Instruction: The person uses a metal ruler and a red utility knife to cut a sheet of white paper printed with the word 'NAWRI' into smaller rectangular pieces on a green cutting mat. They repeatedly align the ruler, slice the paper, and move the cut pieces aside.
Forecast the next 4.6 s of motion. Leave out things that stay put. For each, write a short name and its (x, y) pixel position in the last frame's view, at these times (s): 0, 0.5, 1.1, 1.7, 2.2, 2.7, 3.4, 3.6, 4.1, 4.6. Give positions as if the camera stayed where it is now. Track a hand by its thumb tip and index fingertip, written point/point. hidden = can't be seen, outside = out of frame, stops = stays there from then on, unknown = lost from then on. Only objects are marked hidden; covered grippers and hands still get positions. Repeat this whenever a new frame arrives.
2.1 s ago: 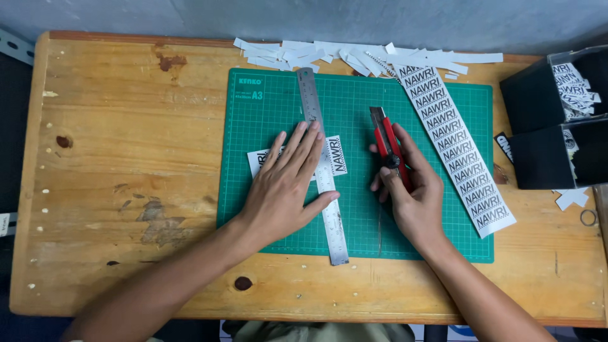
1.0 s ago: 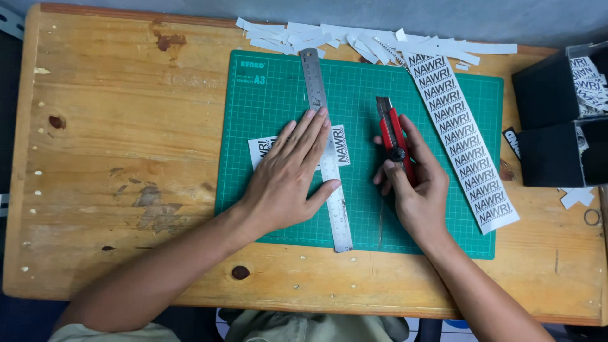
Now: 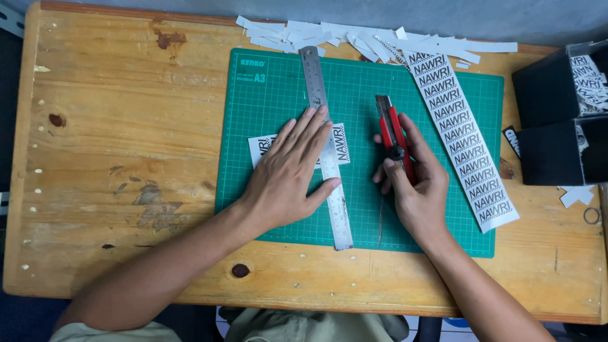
red utility knife: (394, 140) (395, 140) (394, 139) (395, 139) (395, 139) (395, 145) (392, 145) (393, 145) (392, 145) (353, 152)
left hand: (341, 181)/(331, 122) (340, 182)/(328, 144) (334, 184)/(328, 148) (335, 185)/(328, 152) (338, 185)/(330, 153) (337, 185)/(330, 154) (344, 193)/(343, 158) (346, 215)/(372, 169) (338, 187)/(331, 153) (335, 189)/(329, 155)
right hand: (387, 163)/(403, 115) (389, 162)/(402, 114) (388, 163)/(403, 115) (388, 163)/(402, 114) (389, 161)/(404, 114) (383, 161)/(395, 123) (380, 160)/(393, 123) (381, 157)/(393, 119) (378, 158)/(388, 123) (353, 171)/(355, 130)

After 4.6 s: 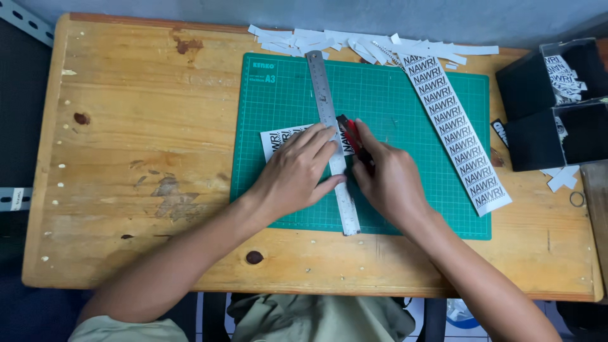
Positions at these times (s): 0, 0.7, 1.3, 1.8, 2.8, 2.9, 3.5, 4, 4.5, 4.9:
red utility knife: (357, 144) (354, 141) (346, 135) (350, 164) (352, 87) (341, 75) (327, 61) (329, 59) (359, 75) (445, 124)
small NAWRI paper label: hidden hidden hidden (342, 135) (296, 31) (299, 31) (295, 31) (296, 32) (324, 40) (422, 70)
left hand: (342, 177)/(336, 146) (345, 184)/(334, 149) (345, 184)/(333, 153) (343, 178)/(333, 150) (304, 79)/(301, 57) (308, 72)/(304, 50) (307, 65)/(302, 41) (309, 64)/(304, 43) (336, 70)/(321, 78) (406, 136)/(396, 126)
right hand: (357, 162)/(358, 124) (359, 158)/(352, 122) (359, 160)/(349, 121) (369, 197)/(355, 153) (346, 100)/(347, 71) (334, 86)/(337, 60) (318, 70)/(323, 51) (320, 70)/(326, 50) (348, 87)/(355, 58) (428, 130)/(458, 85)

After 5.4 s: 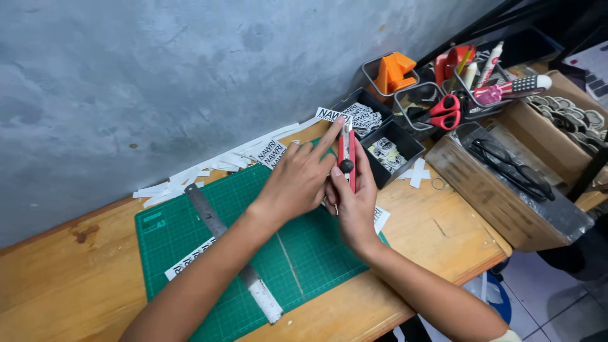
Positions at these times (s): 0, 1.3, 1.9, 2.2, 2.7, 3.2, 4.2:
red utility knife: (348, 159) (289, 201) (252, 221) stops
left hand: (321, 175)/(324, 164) (230, 270)/(221, 246) (251, 285)/(217, 238) (245, 300)/(211, 249) (250, 291)/(209, 242) stops
right hand: (335, 170)/(351, 141) (287, 222)/(289, 180) (253, 241)/(245, 201) (259, 242)/(250, 205) stops

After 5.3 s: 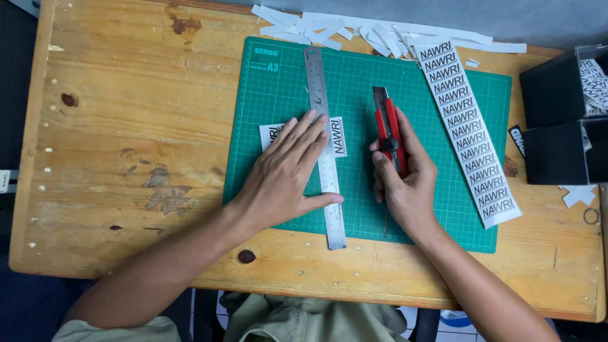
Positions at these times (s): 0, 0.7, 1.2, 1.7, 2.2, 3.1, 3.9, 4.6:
red utility knife: (389, 133) (389, 133) (389, 134) (352, 151) (351, 146) (343, 160) (346, 188) (372, 171)
left hand: (346, 202)/(327, 137) (342, 199)/(329, 133) (342, 200)/(328, 136) (339, 199)/(325, 145) stops
right hand: (375, 156)/(395, 108) (375, 156)/(397, 108) (375, 155)/(394, 108) (353, 168)/(351, 125) (352, 165)/(353, 122) (350, 185)/(339, 139) (356, 219)/(346, 172) (366, 188)/(366, 148)

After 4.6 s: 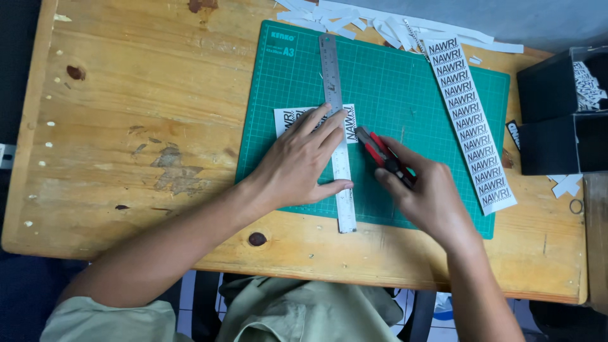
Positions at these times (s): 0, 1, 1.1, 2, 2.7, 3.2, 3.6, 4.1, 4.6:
red utility knife: (386, 158) (395, 149) (402, 146) (381, 168) (382, 165) (377, 167) (354, 166) (391, 167) (395, 149)
left hand: (354, 185)/(341, 135) (353, 184)/(354, 124) (353, 185)/(350, 123) (354, 189)/(347, 125) (354, 190)/(347, 127) (355, 189)/(345, 129) (348, 185)/(350, 130) (354, 187)/(349, 128) (352, 185)/(360, 121)
right hand: (379, 174)/(380, 135) (397, 162)/(383, 131) (405, 160)/(394, 134) (387, 186)/(373, 145) (386, 182)/(374, 143) (381, 185)/(372, 143) (356, 195)/(360, 148) (391, 184)/(383, 151) (392, 162)/(382, 129)

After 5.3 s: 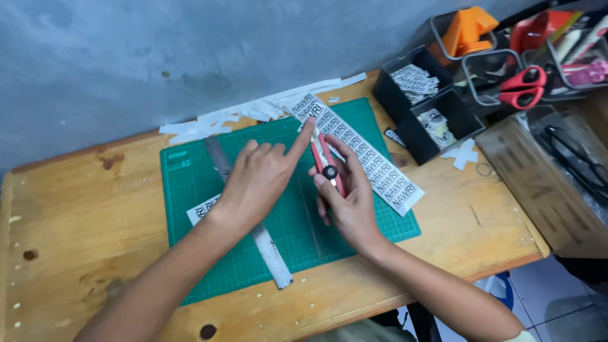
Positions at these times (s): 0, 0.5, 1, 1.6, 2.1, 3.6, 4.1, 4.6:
red utility knife: (326, 165) (410, 123) (409, 122) (315, 168) (295, 184) (283, 217) stops
metal ruler: (248, 212) (248, 212) (248, 212) (248, 212) (238, 213) stops
short white NAWRI printed sheet: (211, 210) hidden hidden hidden (201, 221) stops
small NAWRI paper label: (312, 116) (417, 74) hidden hidden hidden hidden hidden hidden
left hand: (283, 156)/(314, 124) (383, 116)/(425, 78) (383, 107)/(417, 67) (248, 212)/(244, 176) (254, 235)/(235, 194) (258, 245)/(234, 195) stops
right hand: (319, 176)/(327, 138) (397, 125)/(427, 101) (395, 127)/(424, 103) (309, 187)/(316, 145) (294, 202)/(291, 163) (282, 226)/(270, 204) stops

